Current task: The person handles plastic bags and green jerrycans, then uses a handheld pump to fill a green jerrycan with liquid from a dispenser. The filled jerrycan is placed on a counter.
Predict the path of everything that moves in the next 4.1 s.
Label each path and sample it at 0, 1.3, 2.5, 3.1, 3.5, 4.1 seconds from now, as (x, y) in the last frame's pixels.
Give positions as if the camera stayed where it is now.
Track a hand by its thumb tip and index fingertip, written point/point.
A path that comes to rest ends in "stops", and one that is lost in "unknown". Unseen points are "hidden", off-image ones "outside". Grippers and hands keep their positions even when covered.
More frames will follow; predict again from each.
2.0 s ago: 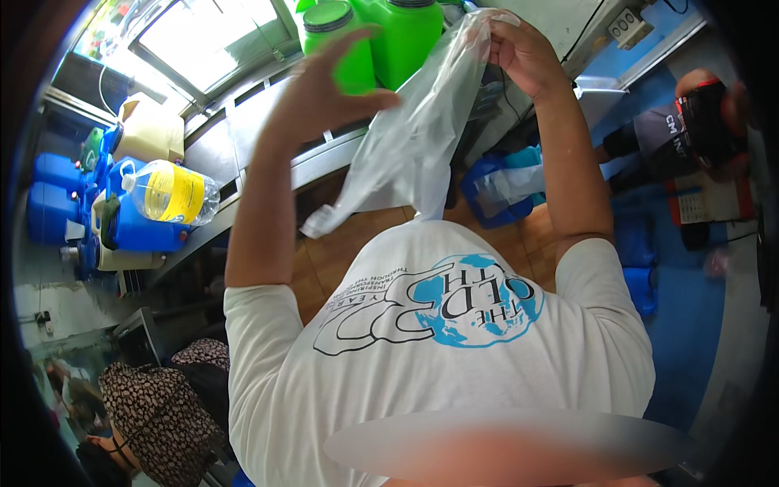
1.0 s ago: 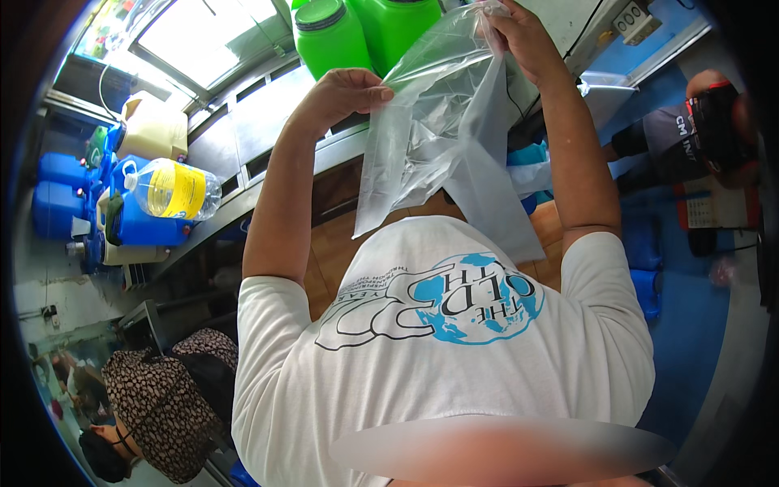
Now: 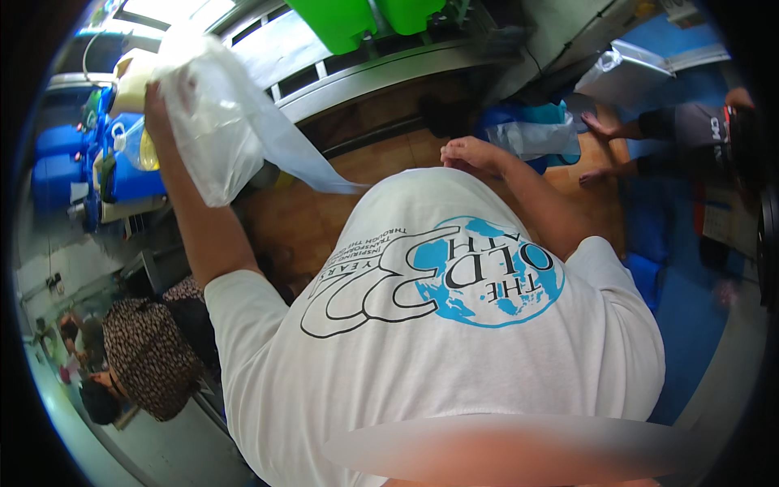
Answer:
clear plastic bag: (225, 122) (429, 105) (411, 89) (335, 53) (280, 57) (266, 59)
left hand: (188, 77)/(180, 70) (349, 25)/(303, 20) (402, 75)/(406, 66) (290, 68)/(286, 61) (219, 102)/(217, 87) (226, 78)/(232, 77)
right hand: (443, 150)/(444, 162) (463, 94)/(452, 80) (407, 67)/(407, 47) (398, 15)/(403, 12) outside outside

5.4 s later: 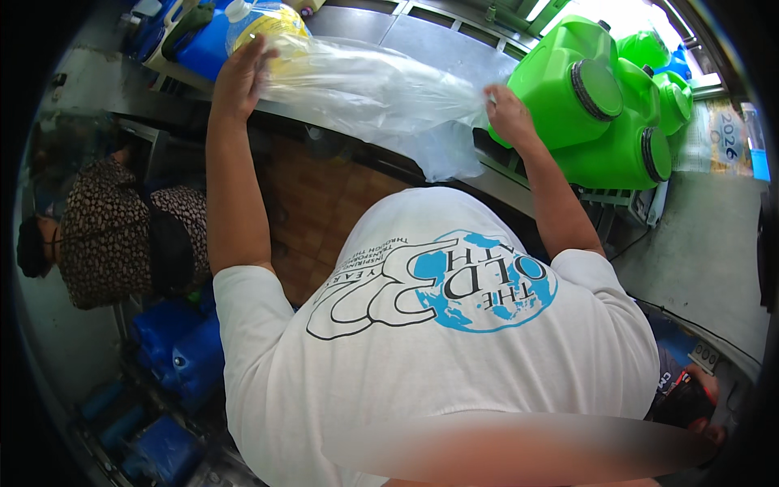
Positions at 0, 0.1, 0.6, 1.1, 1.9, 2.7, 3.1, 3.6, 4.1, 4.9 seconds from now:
clear plastic bag: (383, 97) (377, 89) (407, 70) (434, 79) (413, 147) (414, 136) (426, 110) (438, 82) (438, 93) (450, 110)
left hand: (260, 40)/(270, 42) (301, 33)/(302, 26) (301, 74)/(289, 62) (305, 107)/(302, 102) (320, 129)/(325, 126) (312, 117)/(327, 112) (349, 142)/(344, 136) (352, 64)/(357, 55) (349, 68)/(363, 70) (370, 118)/(375, 121)
right hand: (481, 101)/(485, 85) (451, 69)/(462, 35) outside (503, 117)/(504, 110) (491, 160)/(485, 155) (498, 147)/(492, 146) (532, 76)/(518, 75) (534, 74)/(524, 71) (539, 93)/(522, 90) (545, 83)/(528, 81)

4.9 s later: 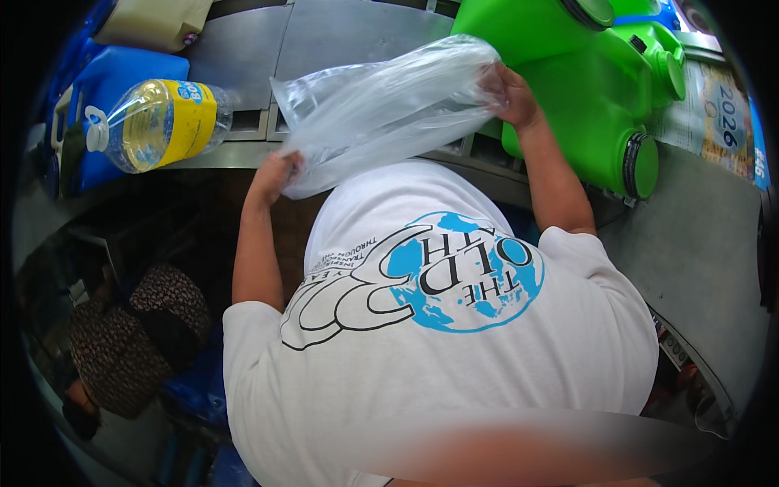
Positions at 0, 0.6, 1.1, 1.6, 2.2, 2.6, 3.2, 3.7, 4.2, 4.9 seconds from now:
clear plastic bag: (383, 112) (378, 123) (376, 114) (378, 91) (357, 101) (318, 97) (299, 135) (332, 142) (396, 111) (404, 98)
green jerrycan: (526, 27) (526, 27) (526, 27) (527, 44) (552, 132) (438, 122) (328, 77) stops
left hand: (295, 155)/(302, 150) (243, 157)/(267, 145) (319, 144)/(308, 136) (340, 68)/(324, 46) (287, 144)/(288, 143) (300, 128)/(301, 124) (290, 122)/(293, 125) (272, 134)/(278, 134) (254, 126)/(263, 134) (256, 91)/(253, 100)
right hand: (499, 71)/(475, 71) (491, 74)/(473, 80) (582, 1)/outside outside (702, 124)/(702, 66) (437, 63)/outside (350, 121)/(359, 82) (390, 116)/(388, 116) (424, 87)/(421, 95) (415, 50)/(420, 49)

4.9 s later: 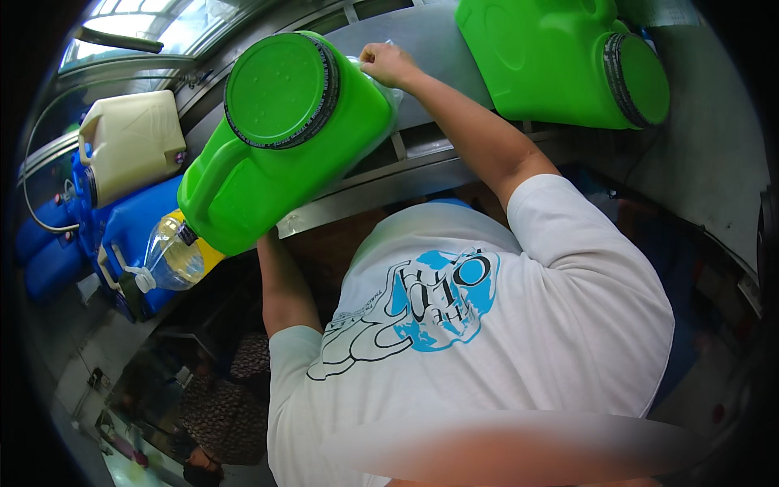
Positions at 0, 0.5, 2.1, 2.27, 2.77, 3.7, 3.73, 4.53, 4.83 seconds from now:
clear plastic bag: (377, 122) (342, 178) hidden hidden (184, 183) (162, 165) stops
clear plastic bag: hidden hidden hidden hidden hidden (584, 229) (584, 229) (592, 209) (586, 205)
right hand: (362, 69)/(367, 63) (366, 53)/(371, 46) unknown

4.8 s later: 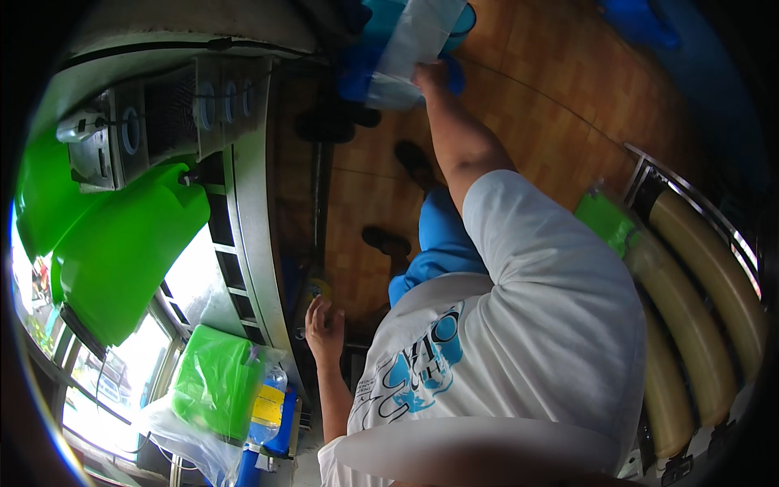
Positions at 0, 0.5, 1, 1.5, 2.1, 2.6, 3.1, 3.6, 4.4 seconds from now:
clear plastic bag: (411, 51) (410, 51) (413, 35) (375, 293) (278, 399) (326, 370) (350, 359) (327, 395) (280, 376)
left hand: (339, 312)/(328, 302) (345, 304)/(333, 292) (349, 288)/(333, 272) (348, 257)/(343, 240) (356, 355)/(348, 352) (370, 329)/(367, 326) (353, 346)/(349, 343) (310, 391)/(299, 374) (180, 409)/(175, 397)
right hand: (416, 61)/(421, 63) (419, 68)/(433, 71) (405, 62)/(411, 59) (390, 222)/(386, 220) (225, 386)/(209, 368) (251, 385)/(235, 372) (361, 320)/(352, 300) (309, 385)/(292, 360) (301, 405)/(297, 391)

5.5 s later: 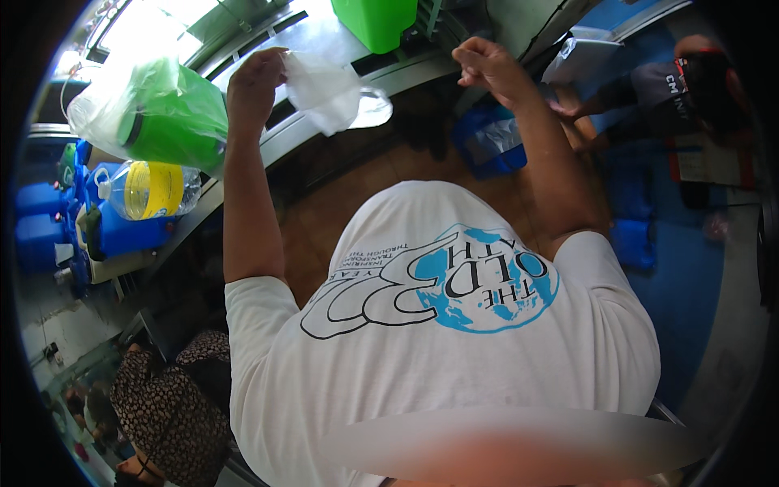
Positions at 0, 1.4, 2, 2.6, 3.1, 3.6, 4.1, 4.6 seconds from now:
clear plastic bag: (331, 93) (481, 92) (470, 72) (450, 93) (423, 75) (309, 61) (194, 91) (190, 195)
left hand: (283, 55)/(291, 50) (463, 88)/(449, 81) (468, 59)/(453, 59) (454, 65)/(448, 74) (407, 61)/(393, 61) (246, 72)/(252, 75) (116, 190)/(119, 174) (126, 259)/(129, 250)
right hand: (447, 52)/(448, 58) (504, 18)/(508, 28) (504, 8)/(510, 20) (456, 74)/(463, 76) (430, 70)/(442, 68) (340, 27)/(344, 31) (271, 22)/(274, 25) outside

